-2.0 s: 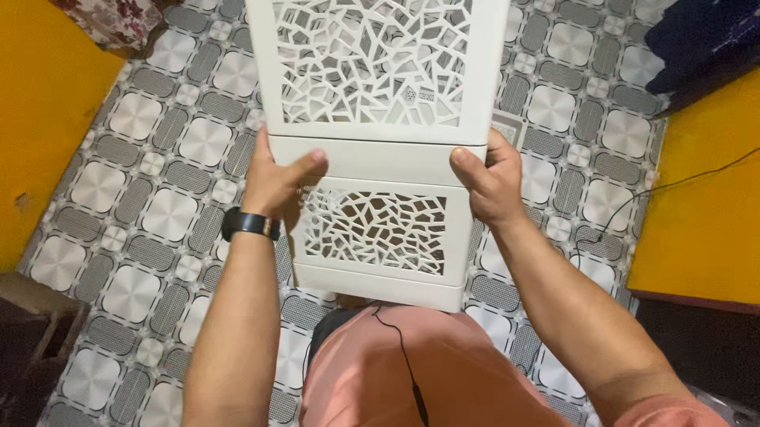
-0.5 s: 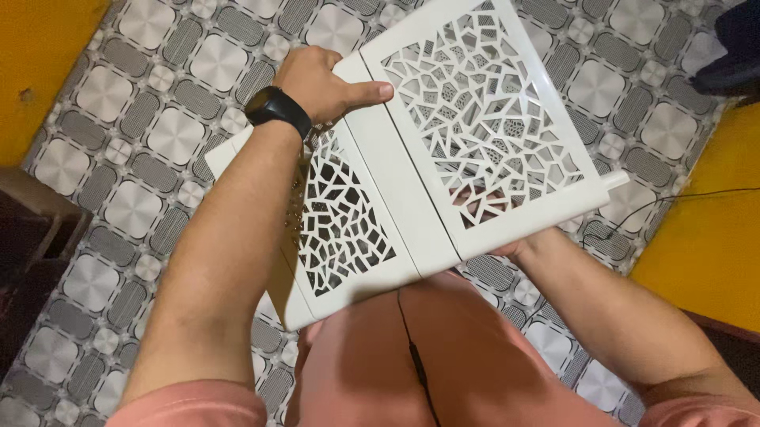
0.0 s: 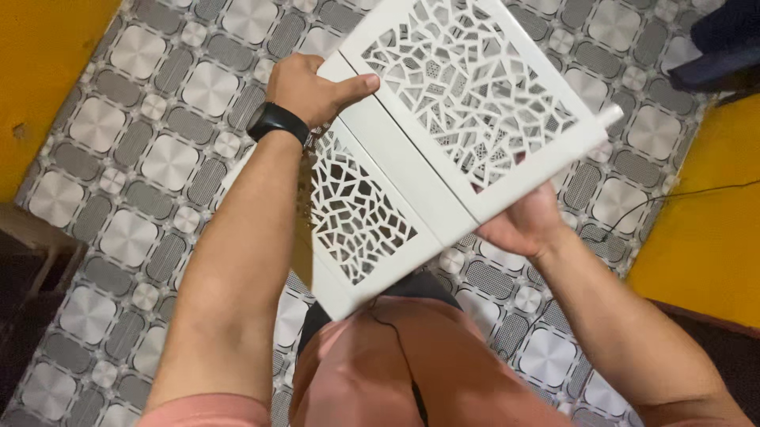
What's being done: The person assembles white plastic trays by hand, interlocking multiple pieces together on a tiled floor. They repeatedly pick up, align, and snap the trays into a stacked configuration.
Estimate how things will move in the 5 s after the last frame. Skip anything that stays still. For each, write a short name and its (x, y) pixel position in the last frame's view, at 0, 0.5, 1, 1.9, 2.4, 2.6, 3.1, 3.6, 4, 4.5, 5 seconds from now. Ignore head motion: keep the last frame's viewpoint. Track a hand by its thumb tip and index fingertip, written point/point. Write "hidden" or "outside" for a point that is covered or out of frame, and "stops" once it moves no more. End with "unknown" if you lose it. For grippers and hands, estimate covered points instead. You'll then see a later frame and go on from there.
white plastic tray rack: (356, 204) (372, 180) (376, 116) (310, 84) (315, 97) (311, 101) (309, 99) (305, 92) (318, 97) (330, 93) (326, 99)
white lattice side panel: (470, 85) (495, 74) (529, 48) (502, 19) (524, 36) (517, 45) (512, 55) (528, 18) (528, 31) (538, 47) (507, 103)
left hand: (370, 85)/(336, 87) (395, 56)/(357, 50) unknown
right hand: (528, 146)/(456, 154) (500, 222)/(483, 189) (454, 146)/(458, 126) (399, 174)/(394, 151) (438, 142)/(451, 100) (444, 149)/(453, 113) (412, 158)/(414, 142) (429, 118)/(429, 110) (446, 120)/(446, 118) (455, 132)/(463, 115) (427, 145)/(392, 152)

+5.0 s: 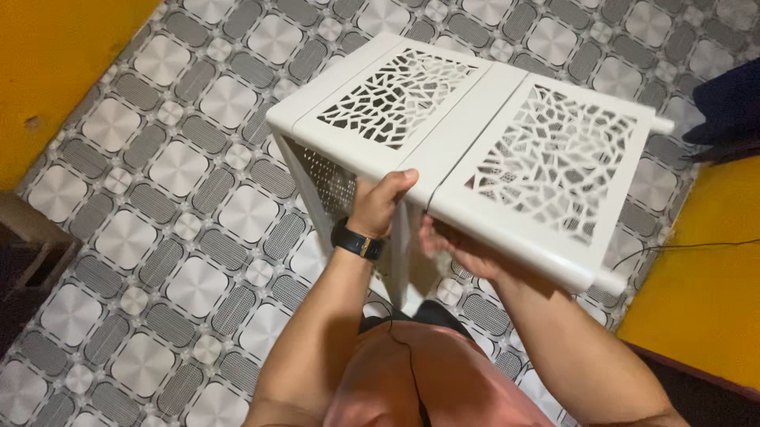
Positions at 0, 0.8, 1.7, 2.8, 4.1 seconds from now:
white plastic tray rack: (382, 130) (415, 145) (384, 149) (386, 153) (381, 133)
white lattice side panel: (556, 164) (536, 222) (594, 235) (503, 168) (484, 144)
left hand: (411, 172)/(414, 154) (406, 191)/(411, 176) (374, 180)/(373, 160) (353, 160)/(357, 154) (355, 142)/(358, 135)
right hand: (476, 187)/(441, 188) (451, 233)/(416, 240) (479, 250)/(451, 252) (509, 211)/(508, 207) (478, 181)/(471, 183)

